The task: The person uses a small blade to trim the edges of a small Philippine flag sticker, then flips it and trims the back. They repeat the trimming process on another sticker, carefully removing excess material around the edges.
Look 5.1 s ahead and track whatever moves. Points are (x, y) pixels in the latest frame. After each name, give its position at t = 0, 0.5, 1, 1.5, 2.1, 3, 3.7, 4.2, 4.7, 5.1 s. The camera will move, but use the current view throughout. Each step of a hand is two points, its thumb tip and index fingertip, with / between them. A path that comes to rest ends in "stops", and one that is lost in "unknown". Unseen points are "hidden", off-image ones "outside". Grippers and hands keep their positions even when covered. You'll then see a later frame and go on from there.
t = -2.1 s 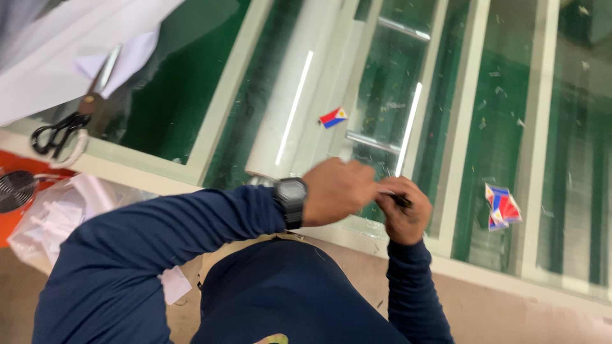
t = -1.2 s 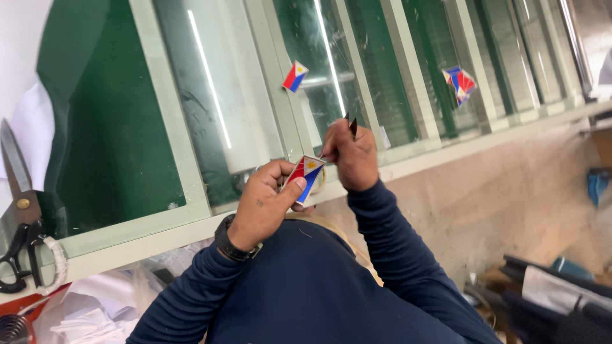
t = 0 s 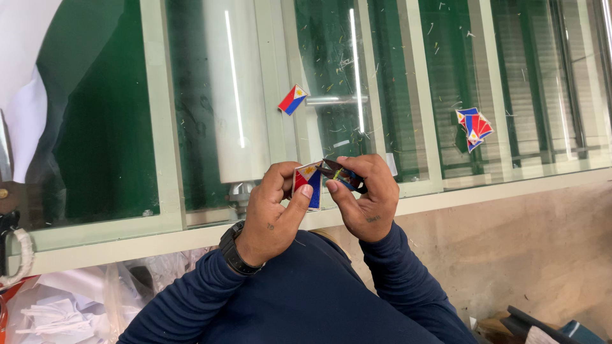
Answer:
small Philippine flag patch: (307, 185) (317, 189) (322, 181) (325, 176) (328, 183) (338, 196) (342, 198) (325, 185) (314, 172) (315, 175)
small black thread snips: (342, 175) (353, 175) (380, 168) (361, 163) (354, 170) (368, 179) (366, 181) (369, 152) (360, 162) (350, 165)
left hand: (307, 187)/(307, 169) (316, 189)/(322, 174) (319, 183)/(320, 177) (324, 179)/(325, 173) (329, 185)/(328, 186) (335, 194)/(333, 194) (338, 189)/(339, 194) (318, 184)/(322, 180) (308, 173)/(312, 162) (309, 174)/(314, 162)
right hand: (328, 178)/(343, 159) (338, 177)/(356, 161) (361, 175)/(374, 152) (357, 170)/(360, 149) (359, 181)/(355, 156) (374, 191)/(366, 164) (373, 190)/(365, 171) (372, 169)/(353, 147) (353, 167)/(361, 150) (340, 169)/(354, 149)

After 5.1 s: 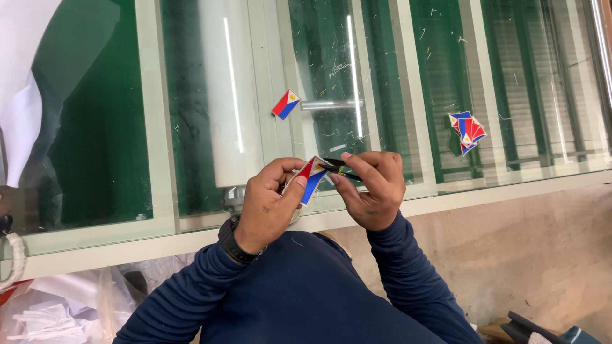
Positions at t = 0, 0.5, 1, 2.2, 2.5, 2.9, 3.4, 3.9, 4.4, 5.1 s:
small Philippine flag patch: (308, 179) (313, 180) (315, 180) (305, 172) (312, 172) (315, 170) (319, 174) (321, 178) (324, 186) (310, 167)
small black thread snips: (341, 169) (342, 172) (342, 173) (350, 165) (350, 167) (351, 161) (353, 167) (356, 169) (361, 175) (371, 124)
left hand: (302, 178)/(307, 166) (310, 182)/(310, 163) (311, 182)/(310, 164) (302, 165)/(307, 160) (306, 166)/(310, 168) (311, 163)/(310, 169) (318, 164)/(320, 169) (318, 170)/(322, 172) (324, 173)/(331, 180) (302, 165)/(306, 162)
right hand: (332, 172)/(345, 154) (327, 174)/(342, 155) (326, 175)/(342, 156) (336, 174)/(344, 147) (354, 179)/(349, 152) (353, 177)/(350, 149) (355, 180)/(349, 155) (357, 181)/(352, 159) (360, 185)/(358, 163) (354, 132)/(343, 134)

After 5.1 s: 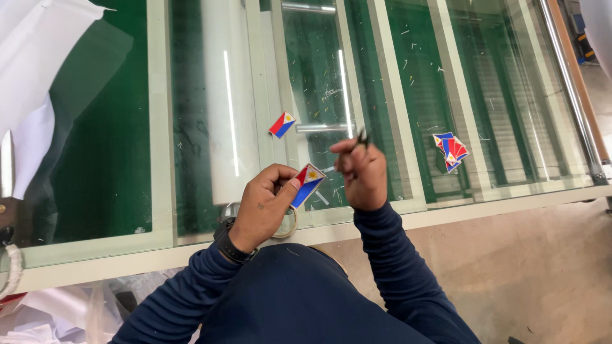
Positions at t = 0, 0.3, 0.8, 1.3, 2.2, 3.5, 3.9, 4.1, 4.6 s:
small Philippine flag patch: (305, 184) (306, 191) (302, 192) (295, 186) (293, 193) (302, 193) stops
small black thread snips: (361, 142) (365, 148) (337, 169) (348, 162) (318, 192) (324, 189) (324, 189) (323, 190) (342, 188)
right hand: (346, 150)/(335, 152) (343, 152)/(335, 156) (316, 178)/(317, 180) (336, 172)/(326, 166) (319, 202)/(315, 187) (328, 196)/(322, 185) (328, 198)/(321, 185) (327, 197)/(322, 186) (337, 195)/(332, 179)

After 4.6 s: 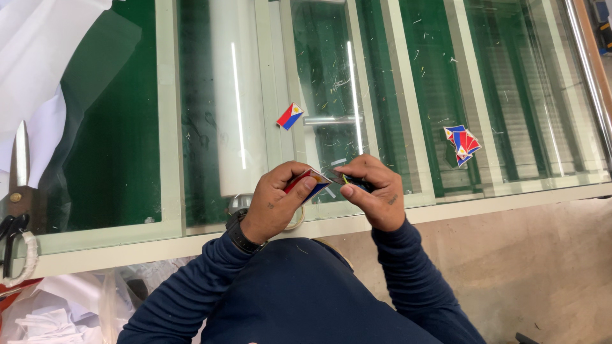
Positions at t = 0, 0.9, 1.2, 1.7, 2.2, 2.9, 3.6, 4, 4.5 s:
small black thread snips: (350, 181) (342, 182) (373, 158) (358, 151) (345, 178) (343, 178) (346, 176) (352, 177) (341, 177)
left hand: (312, 181)/(317, 177) (318, 184)/(321, 179) (315, 179)/(320, 173) (306, 173)/(310, 160) (305, 175)/(309, 166) (308, 176)/(311, 166) (308, 176)/(311, 167) (308, 176)/(312, 167) (305, 167)/(311, 163)
right hand: (344, 188)/(340, 171) (333, 190)/(335, 176) (378, 153)/(359, 145) (363, 153)/(353, 144) (334, 180)/(346, 164) (331, 180)/(346, 164) (334, 178)/(347, 162) (340, 180)/(349, 166) (334, 180)/(345, 162)

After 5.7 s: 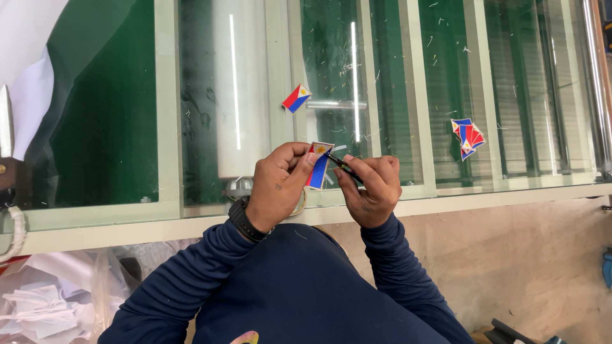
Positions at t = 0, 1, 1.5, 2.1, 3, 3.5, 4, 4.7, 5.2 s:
small Philippine flag patch: (317, 165) (322, 173) (327, 181) (328, 178) (329, 177) (330, 180) (331, 181) (334, 183) (335, 185)
small black thread snips: (347, 170) (370, 179) (359, 181) (360, 195) (354, 175) (355, 178) (356, 180) stops
left hand: (313, 155)/(316, 150) (317, 158)/(317, 165) (324, 168)/(325, 165) (325, 161)/(324, 171) (323, 163)/(325, 170) (321, 164)/(327, 173) (322, 164)/(330, 172) (324, 167)/(338, 172) (325, 170)/(339, 176)
right hand: (338, 168)/(348, 158) (355, 182)/(368, 161) (347, 183)/(361, 162) (345, 192)/(359, 174) (349, 179)/(359, 160) (345, 180)/(357, 165) (346, 182)/(356, 170) (347, 186)/(356, 176) (350, 187)/(358, 178)

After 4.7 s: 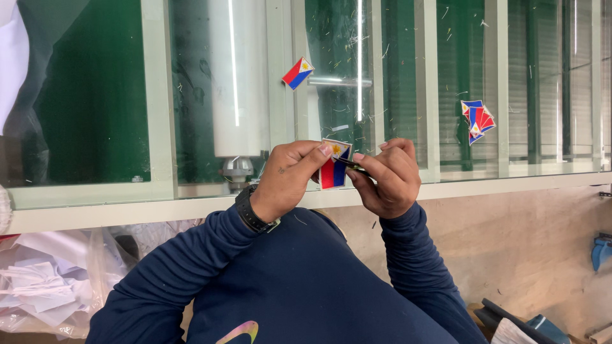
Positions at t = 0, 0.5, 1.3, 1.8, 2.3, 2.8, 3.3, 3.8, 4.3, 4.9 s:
small black thread snips: (357, 166) (359, 165) (369, 170) (361, 167) (358, 176) (395, 186) (363, 164) (360, 163) (351, 165) (353, 166)
left hand: (324, 147)/(338, 153) (325, 150)/(340, 156) (323, 149)/(334, 150) (325, 153)/(334, 153) (329, 152)/(347, 162) (321, 149)/(339, 153) (324, 166)/(327, 150) (329, 167)/(335, 150) stops
right hand: (347, 167)/(357, 158) (350, 169)/(359, 159) (352, 172)/(371, 155) (349, 167)/(367, 158) (348, 175)/(363, 175) (375, 188)/(393, 165) (349, 166)/(368, 151) (349, 165)/(366, 150) (342, 168)/(360, 154) (339, 165)/(360, 156)

